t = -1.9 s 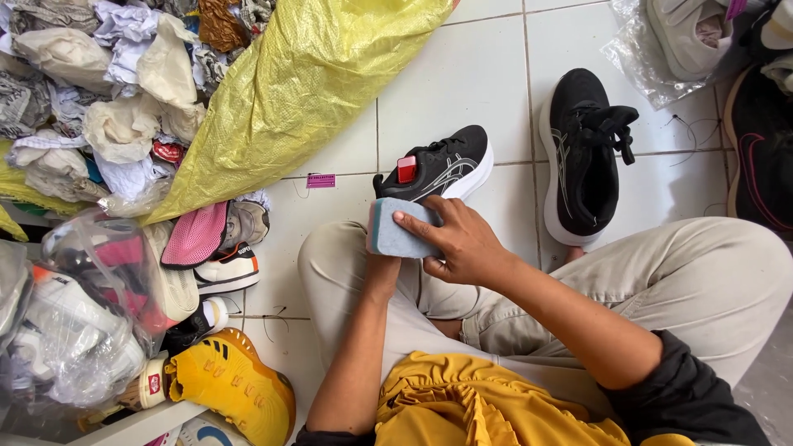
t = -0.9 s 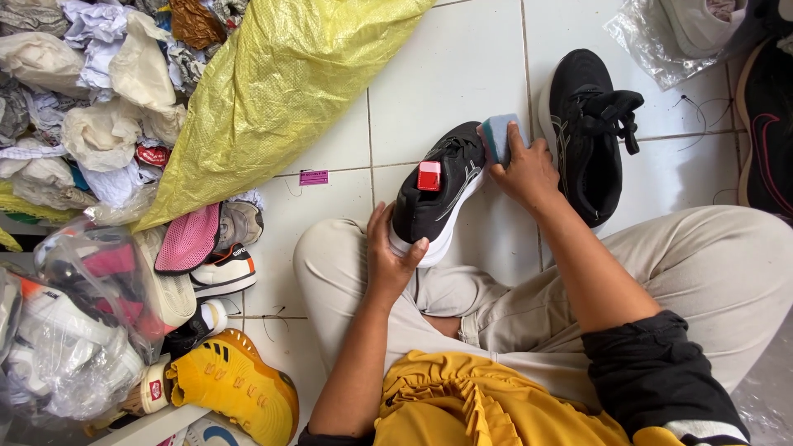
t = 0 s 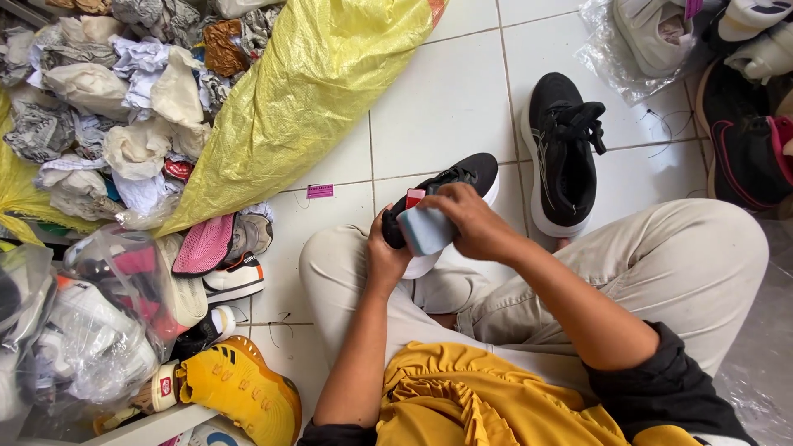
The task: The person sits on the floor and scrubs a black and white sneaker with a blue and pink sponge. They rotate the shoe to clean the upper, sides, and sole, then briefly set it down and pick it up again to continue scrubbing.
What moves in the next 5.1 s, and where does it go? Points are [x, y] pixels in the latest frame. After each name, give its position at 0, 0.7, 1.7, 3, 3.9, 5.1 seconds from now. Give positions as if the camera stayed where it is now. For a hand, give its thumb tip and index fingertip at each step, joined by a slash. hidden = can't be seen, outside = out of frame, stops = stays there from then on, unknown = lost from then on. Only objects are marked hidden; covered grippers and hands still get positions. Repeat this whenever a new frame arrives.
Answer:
black and white sneaker with red tag: [449, 192] [435, 212] [414, 203] [430, 205] [425, 206] [434, 199]
blue and pink sponge: [425, 229] [479, 169] [428, 172] [504, 133] [441, 154] [487, 126]
left hand: [418, 234]/[389, 204] [427, 242]/[395, 205] [405, 209]/[384, 198] [414, 229]/[385, 203] [420, 230]/[390, 201] [434, 248]/[437, 225]
right hand: [463, 233]/[419, 201] [490, 191]/[486, 149] [415, 205]/[449, 148] [492, 147]/[515, 132] [446, 181]/[451, 152] [487, 147]/[507, 108]

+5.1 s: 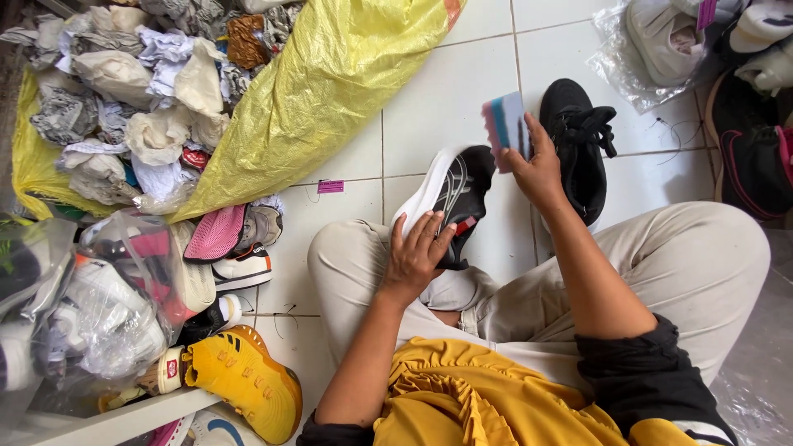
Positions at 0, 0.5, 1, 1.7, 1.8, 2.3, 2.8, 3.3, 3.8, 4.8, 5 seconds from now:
black and white sneaker with red tag: [451, 198] [459, 209] [457, 212] [455, 211] [453, 211] [454, 214] [440, 213] [450, 201] [445, 209] [445, 203] [447, 202]
blue and pink sponge: [506, 129] [441, 206] [492, 151] [512, 153] [514, 153] [520, 154] [486, 164] [412, 245] [416, 286] [414, 218] [396, 246]
left hand: [449, 247]/[454, 224] [452, 257]/[472, 249] [452, 259]/[471, 247] [408, 254]/[423, 220] [410, 255]/[421, 222] [409, 278]/[414, 220] [410, 250]/[395, 214] [414, 266]/[386, 215] [410, 256]/[380, 216] [410, 249]/[390, 215] [414, 256]/[390, 220]
right hand: [506, 149]/[526, 111] [469, 227]/[440, 193] [497, 178]/[504, 141] [504, 177]/[524, 148] [505, 179]/[525, 149] [506, 179]/[530, 149] [484, 186]/[494, 154] [422, 283]/[413, 238] [417, 288]/[406, 266] [420, 244]/[420, 210] [405, 277]/[400, 237]

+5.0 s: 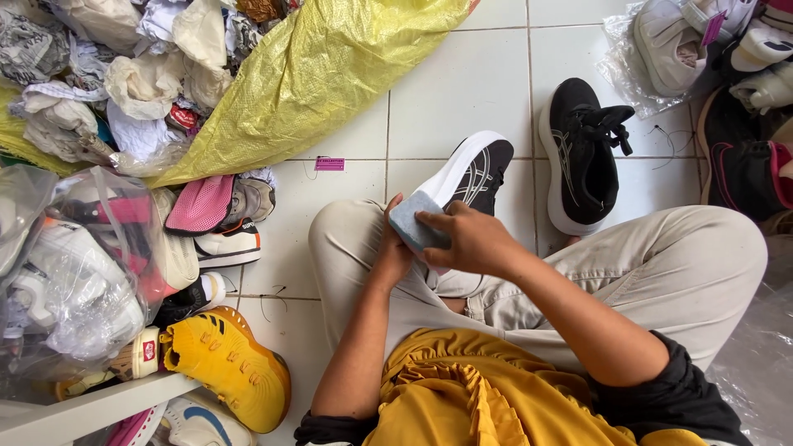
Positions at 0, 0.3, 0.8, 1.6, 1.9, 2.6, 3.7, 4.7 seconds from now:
blue and pink sponge: [419, 224] [414, 251] [530, 116] [456, 195] [439, 227] [450, 245] [437, 227] [500, 126]
left hand: [425, 238]/[403, 200] [419, 222]/[396, 192] [415, 220]/[400, 191] [416, 217]/[401, 189] [419, 229]/[401, 191] [411, 220]/[400, 193] [419, 228]/[401, 185] [421, 255]/[436, 192]
right hand: [428, 256]/[421, 216] [423, 268]/[412, 232] [520, 136]/[542, 106] [468, 226]/[455, 189] [454, 264]/[443, 226] [473, 281]/[452, 247] [445, 267]/[439, 225] [502, 159]/[505, 125]

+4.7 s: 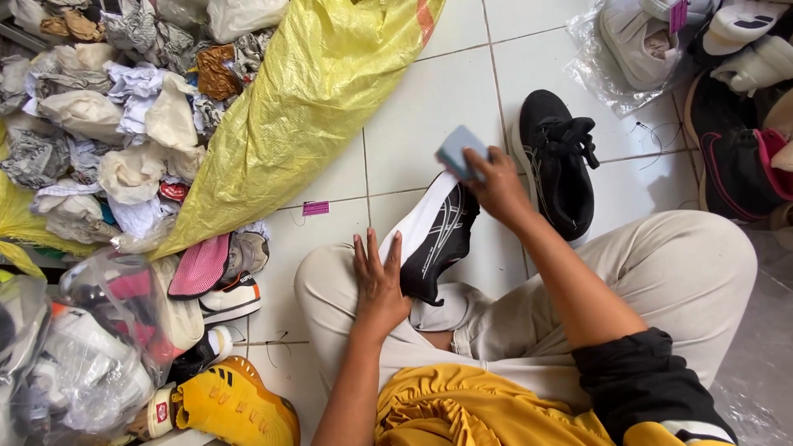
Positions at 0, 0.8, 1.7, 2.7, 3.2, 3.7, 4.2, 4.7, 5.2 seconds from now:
black and white sneaker with red tag: [434, 235] [413, 212] [438, 179] [435, 179] [431, 178] [421, 188] [420, 180] stops
blue and pink sponge: [462, 152] [456, 184] [463, 170] [443, 238] [427, 271] [463, 188] [447, 235] [439, 256] [481, 236]
left hand: [398, 294]/[398, 233] [422, 257]/[376, 227] [454, 220]/[409, 198] [422, 219]/[413, 210] [411, 220]/[414, 216] [395, 215]/[401, 204] [403, 214]/[410, 203] [395, 215]/[419, 207] [399, 217]/[417, 216]
right hand: [470, 184]/[466, 151] [455, 197]/[465, 175] [463, 186]/[474, 159] [442, 265]/[448, 224] [432, 306]/[429, 261] [467, 199]/[474, 171] [432, 268]/[445, 226] [447, 289]/[436, 260] [487, 262]/[497, 222]

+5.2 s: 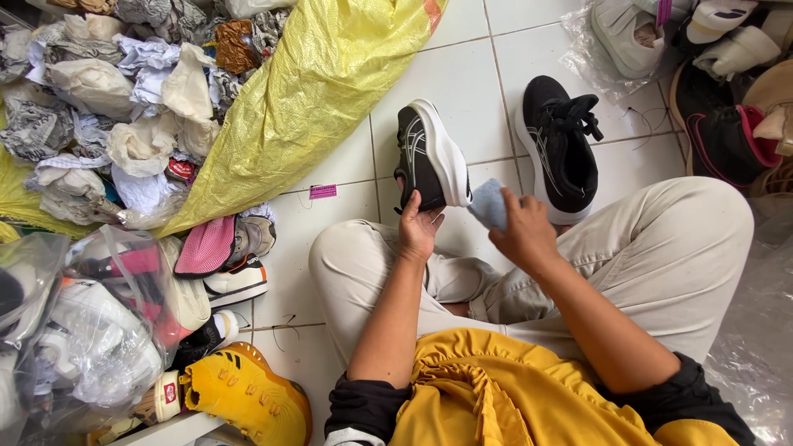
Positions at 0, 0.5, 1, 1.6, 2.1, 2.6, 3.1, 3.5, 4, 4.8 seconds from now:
black and white sneaker with red tag: [429, 156] [459, 181] [452, 181] [452, 177] [452, 169] [442, 171] [452, 172] [448, 167] [446, 146] [454, 150]
blue and pink sponge: [489, 206] [504, 183] [486, 145] [512, 114] [512, 104] [443, 145] [493, 108] [503, 94] [435, 152] [480, 102]
left hand: [412, 189]/[427, 189] [434, 195]/[427, 184] [427, 180]/[411, 185] [438, 181]/[417, 182] [440, 193]/[408, 175] [429, 189]/[402, 176] [439, 195]/[410, 172] [431, 192]/[402, 171] [448, 198]/[430, 163] [459, 200]/[460, 169]
right hand: [496, 230]/[505, 192] [493, 218]/[520, 175] [490, 179]/[489, 135] [506, 130]/[519, 106] [501, 125]/[517, 100] [456, 164]/[439, 129] [505, 127]/[504, 95] [502, 102]/[513, 88] [457, 166]/[430, 132] [491, 122]/[490, 98]

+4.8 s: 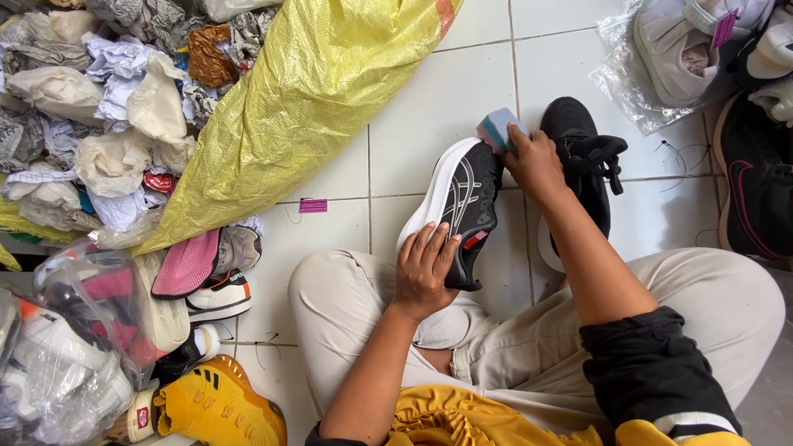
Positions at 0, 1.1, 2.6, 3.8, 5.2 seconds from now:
black and white sneaker with red tag: [456, 208] [459, 235] [468, 221] [462, 225] [432, 202]
blue and pink sponge: [498, 130] [463, 180] [440, 287] [473, 234] [494, 247]
left hand: [457, 265]/[460, 235] [455, 277]/[476, 258] [445, 267]/[404, 232] [441, 270]/[423, 229] [430, 248]/[378, 223]
right hand: [509, 154]/[511, 126] [477, 209]/[462, 184] [449, 325]/[438, 290] [468, 266]/[476, 228] [498, 279]/[503, 241]

